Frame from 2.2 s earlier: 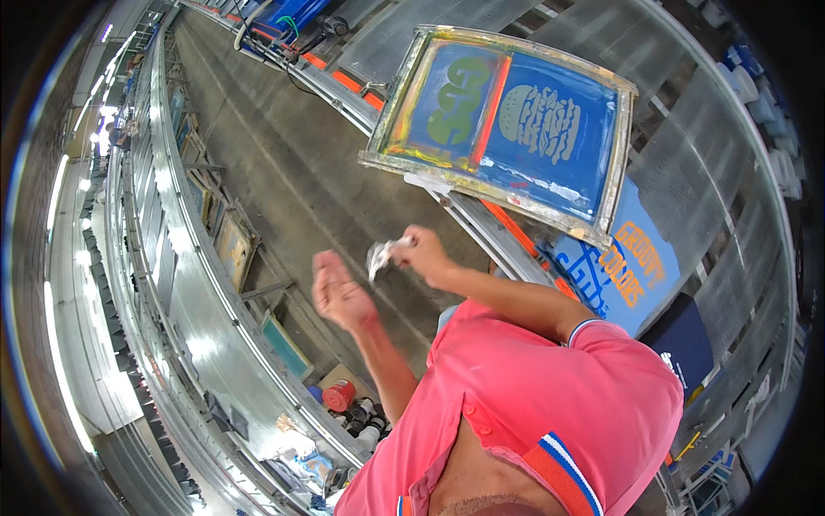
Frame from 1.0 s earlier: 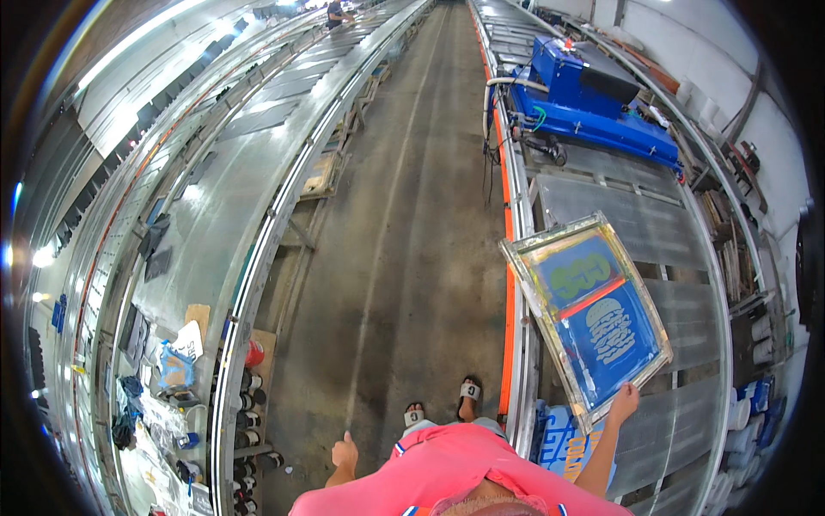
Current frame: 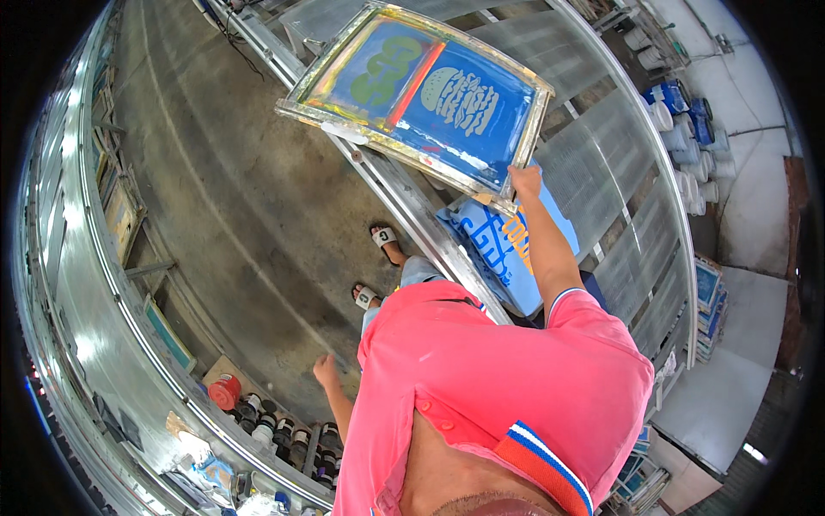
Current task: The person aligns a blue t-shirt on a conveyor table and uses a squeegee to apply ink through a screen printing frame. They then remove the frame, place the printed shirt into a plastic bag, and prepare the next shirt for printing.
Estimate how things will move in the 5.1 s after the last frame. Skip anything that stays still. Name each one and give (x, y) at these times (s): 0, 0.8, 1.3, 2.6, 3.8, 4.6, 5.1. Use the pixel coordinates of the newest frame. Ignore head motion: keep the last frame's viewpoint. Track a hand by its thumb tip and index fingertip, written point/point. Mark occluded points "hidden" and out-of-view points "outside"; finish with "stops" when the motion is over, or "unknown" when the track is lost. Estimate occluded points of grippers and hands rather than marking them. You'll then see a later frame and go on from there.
left hand: (331, 355)/(326, 355) (351, 184)/(386, 166) (66, 302)/(48, 220) unknown
right hand: (508, 165)/(525, 175) (525, 208)/(528, 209) (532, 2)/outside unknown

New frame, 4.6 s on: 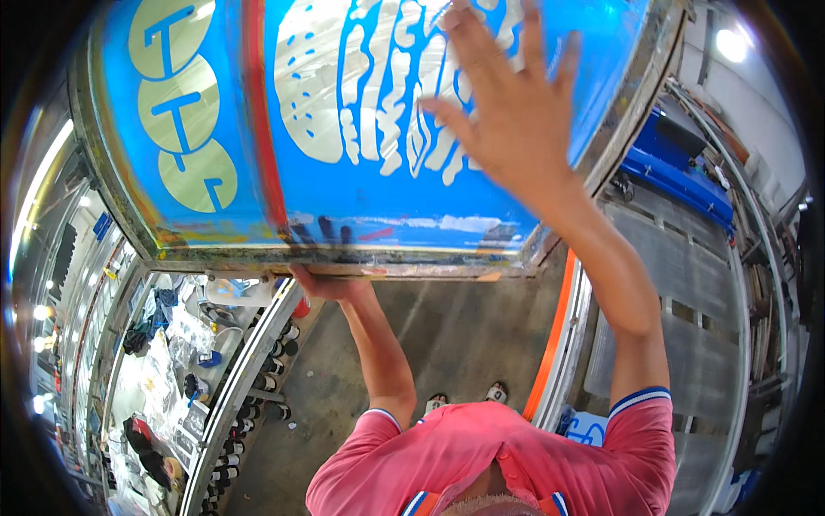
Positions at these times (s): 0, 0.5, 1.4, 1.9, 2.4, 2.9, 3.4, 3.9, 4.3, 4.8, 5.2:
blue screen printing frame with burger design: (348, 84) (388, 98) (414, 120) (414, 122) (412, 123) (414, 123) (416, 124) (419, 125) stops
left hand: (286, 272)/(284, 229) (303, 252)/(306, 221) (313, 239)/(323, 212) (312, 240)/(323, 211) (311, 239)/(319, 211) (312, 236)/(319, 210) (313, 235)/(320, 209) stops
right hand: (432, 124)/(438, 46) (659, 197)/(674, 186) (570, 259)/(572, 240) (572, 260)/(573, 246) (576, 259)/(574, 245) (580, 258)/(577, 244) (584, 257)/(581, 242) (586, 257)/(583, 241) (590, 256)/(586, 241) (594, 254)/(590, 237) (595, 253)/(591, 235)

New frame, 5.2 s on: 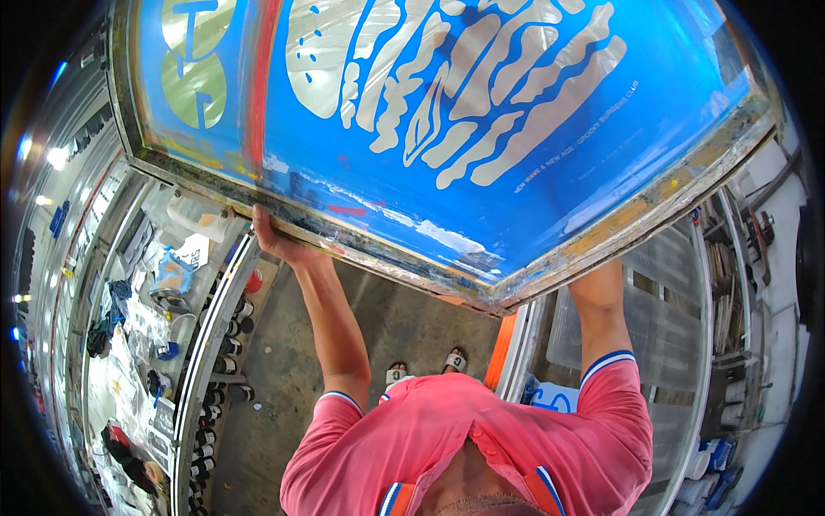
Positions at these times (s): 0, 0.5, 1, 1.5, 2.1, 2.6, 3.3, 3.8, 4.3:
blue screen printing frame with burger design: (387, 72) (389, 69) (362, 47) (375, 53) (389, 53) (383, 55) (389, 66) (499, 74) (674, 227)
left hand: (255, 208)/(266, 174) (248, 213)/(258, 177) (260, 210)/(266, 168) (285, 201)/(294, 157) (285, 192)/(297, 152) (281, 195)/(293, 154) (285, 196)/(298, 163) (397, 135)/(416, 130) (595, 206)/(601, 219)
right hand: (583, 227)/(576, 207) (723, 176)/(718, 138) (425, 163)/(409, 85) (383, 70)/(398, 49) (541, 177)/(529, 170) (576, 135)/(596, 108) (638, 80)/(676, 29) unknown

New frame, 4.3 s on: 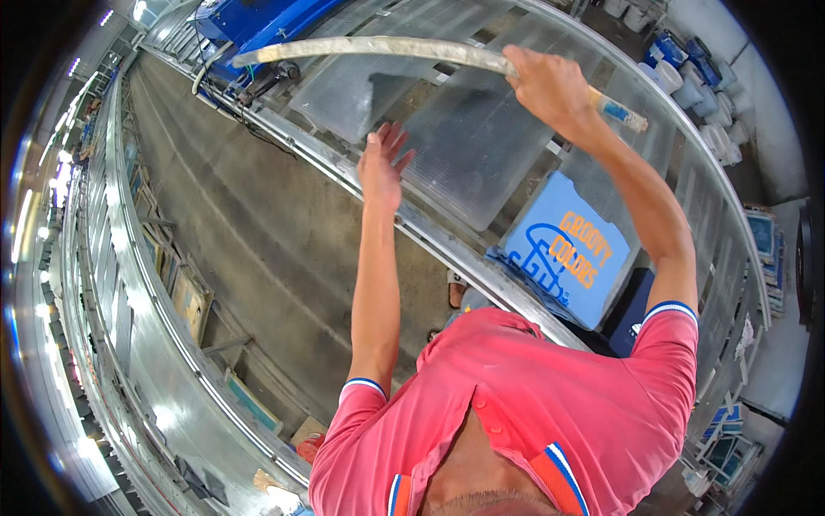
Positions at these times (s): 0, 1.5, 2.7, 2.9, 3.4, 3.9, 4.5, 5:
blue screen printing frame with burger design: (432, 54) (412, 147) stops
left hand: (368, 135)/(384, 126) (415, 219)/(412, 196) (410, 214)/(393, 181) (411, 214)/(394, 180) (414, 214)/(398, 182) (409, 220)/(397, 186) (407, 220)/(395, 180) (403, 196)/(392, 165)
right hand: (518, 75)/(517, 64) (437, 190)/(441, 166) (409, 193)/(402, 174) (450, 160)/(452, 142) (437, 155)/(452, 138) (400, 173)/(396, 154) (428, 145)/(434, 137) (433, 185)/(439, 165)

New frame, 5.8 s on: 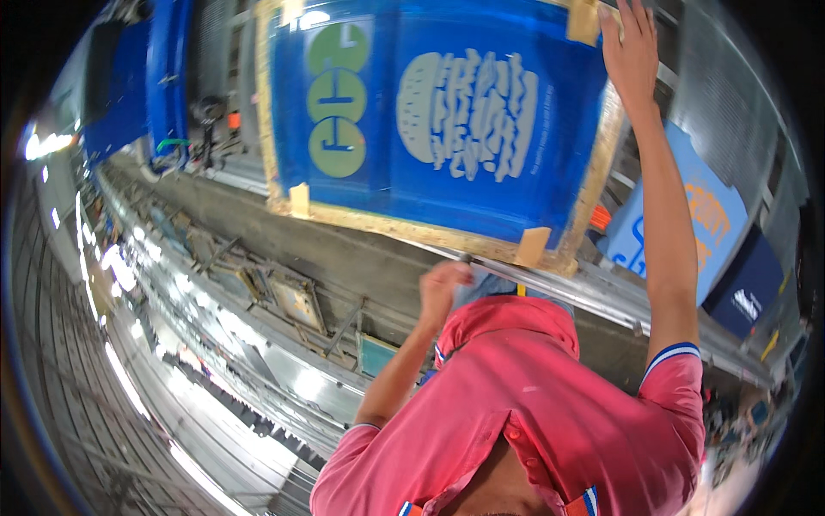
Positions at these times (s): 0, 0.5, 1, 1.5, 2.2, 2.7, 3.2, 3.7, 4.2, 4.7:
blue screen printing frame with burger design: (423, 110) (435, 105) (413, 75) (571, 258) hidden hidden hidden hidden hidden hidden
left hand: (457, 270)/(464, 275) (336, 237)/(356, 220) (307, 256)/(307, 232) (393, 384)/(383, 344) outside outside outside outside outside outside
right hand: (596, 16)/outside (462, 246)/(448, 234) (462, 258)/(457, 225) unknown

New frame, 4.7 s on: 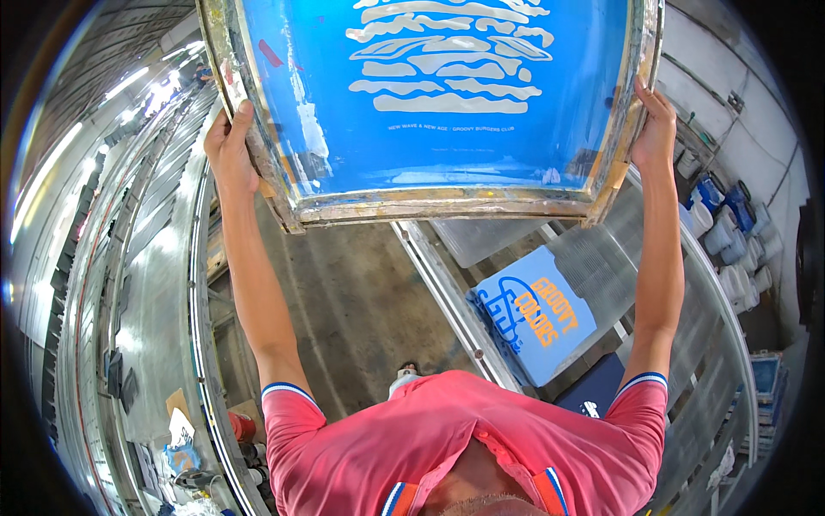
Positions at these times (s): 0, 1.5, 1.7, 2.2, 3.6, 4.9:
blue screen printing frame with burger design: (441, 32) (583, 222) (590, 250) (590, 289) hidden hidden
left hand: (246, 106)/(251, 98) (382, 86)/(391, 100) (406, 90)/(414, 107) (424, 115)/(441, 129) outside unknown
right hand: (638, 81)/(625, 83) (753, 360)/(729, 363) (739, 395)/(714, 406) (697, 425)/(675, 438) (228, 441)/(256, 451) unknown

